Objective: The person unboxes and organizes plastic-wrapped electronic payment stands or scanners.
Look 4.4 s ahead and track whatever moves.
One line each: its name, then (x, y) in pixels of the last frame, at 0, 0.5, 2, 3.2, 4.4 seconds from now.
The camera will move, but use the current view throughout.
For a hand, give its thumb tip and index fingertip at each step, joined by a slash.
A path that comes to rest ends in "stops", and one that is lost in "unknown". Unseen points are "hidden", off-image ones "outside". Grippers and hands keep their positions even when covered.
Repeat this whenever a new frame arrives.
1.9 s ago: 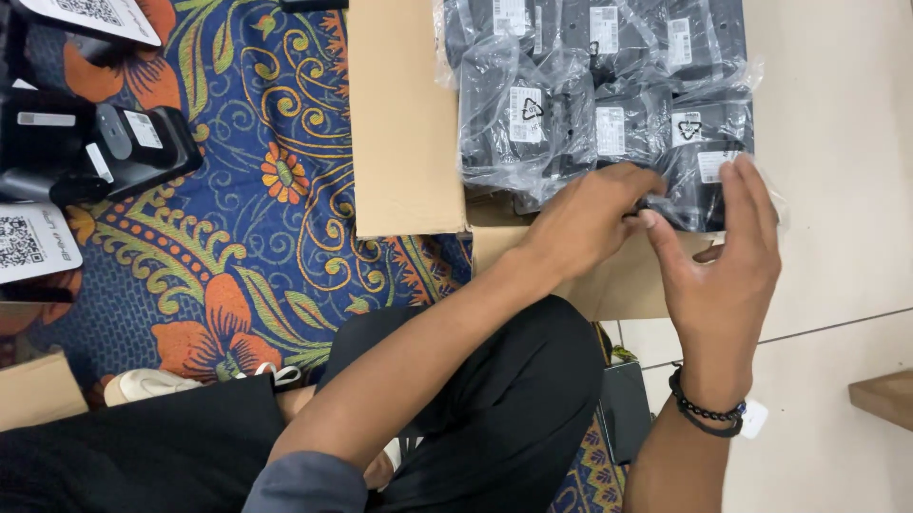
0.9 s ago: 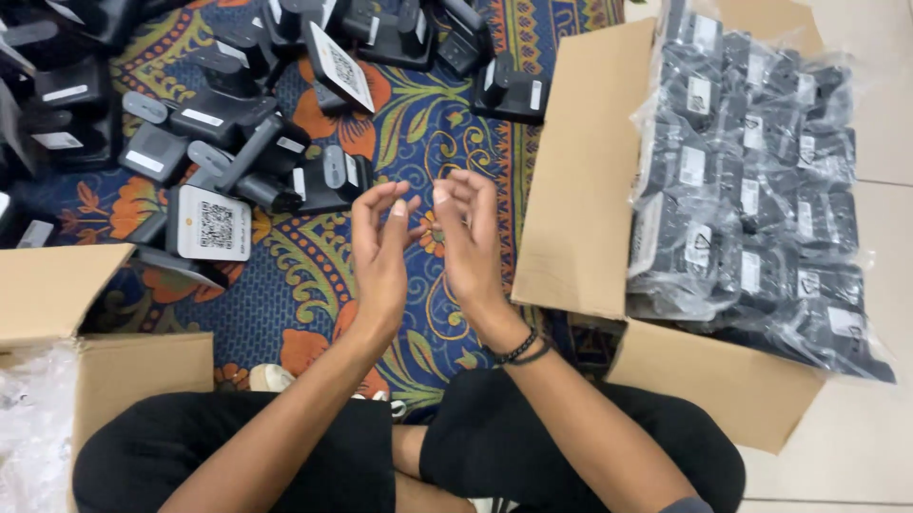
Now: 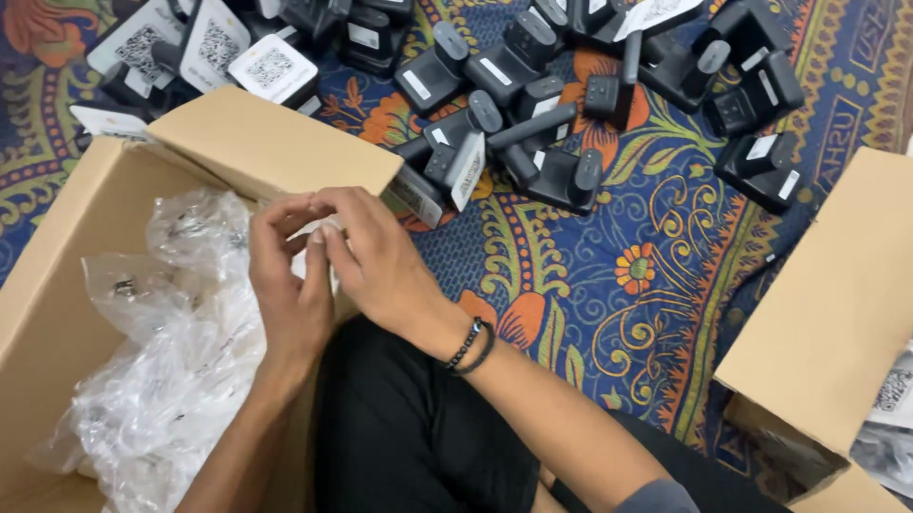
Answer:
clear plastic bag: hidden (296, 267) (634, 231) (585, 172) (589, 191)
black payment stand with white QR panel: (564, 178) (564, 178) (564, 178) hidden (604, 298)
left hand: (318, 233)/(307, 200) (331, 307)/(339, 287) (622, 216)/(614, 228) (550, 129)/(551, 120) (566, 161)/(572, 135)
right hand: (328, 227)/(324, 194) (326, 293)/(324, 276) (622, 246)/(633, 223) (665, 235)/(669, 217) (614, 299)/(657, 256)

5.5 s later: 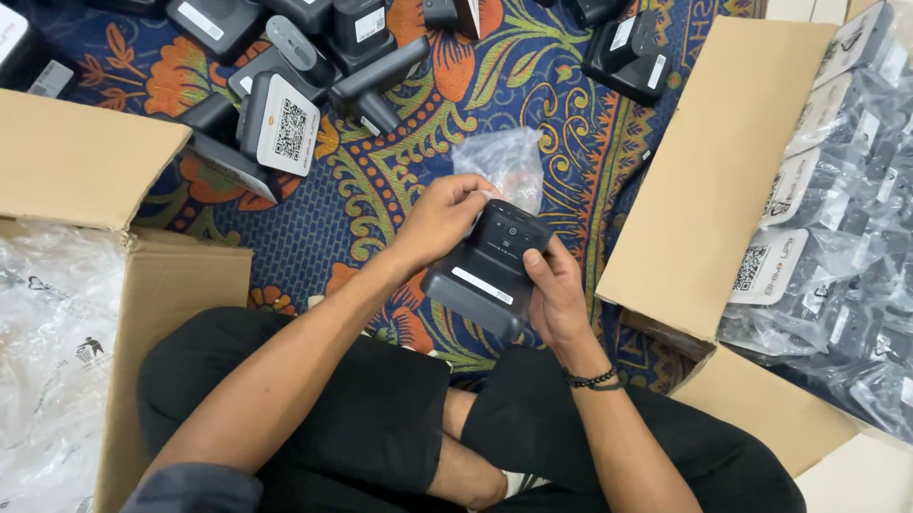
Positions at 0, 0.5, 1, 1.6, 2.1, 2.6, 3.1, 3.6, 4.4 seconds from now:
clear plastic bag: (501, 167) (516, 161) (518, 167) (477, 149) (434, 150) (419, 134) (407, 127) (404, 117) (418, 135)
black payment stand with white QR panel: (489, 268) (484, 269) (488, 273) (477, 266) (463, 269) (471, 236) (467, 226) (447, 224) (479, 210)
left hand: (490, 198)/(500, 204) (479, 194)/(484, 187) (477, 192)/(476, 190) (482, 220)/(478, 226) (468, 224)/(457, 212) (449, 180)/(440, 170) (457, 169)/(449, 168) (467, 171)/(461, 168) (435, 119)/(447, 130)
right hand: (530, 251)/(516, 228) (517, 250)/(537, 203) (514, 254)/(554, 189) (504, 254)/(510, 210) (430, 298)/(494, 243) (450, 279)/(493, 227) (467, 268)/(462, 227) (462, 271)/(461, 223) (507, 238)/(502, 208)

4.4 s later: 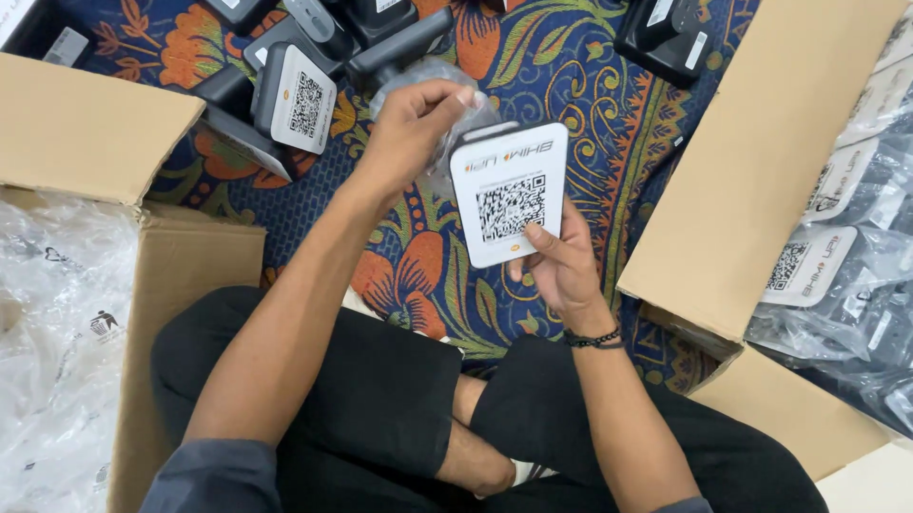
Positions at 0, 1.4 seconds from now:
clear plastic bag: (449, 111) (522, 116)
black payment stand with white QR panel: (508, 192) (539, 175)
left hand: (469, 95)/(479, 108) (494, 175)/(487, 157)
right hand: (535, 223)/(531, 192) (558, 195)/(552, 185)

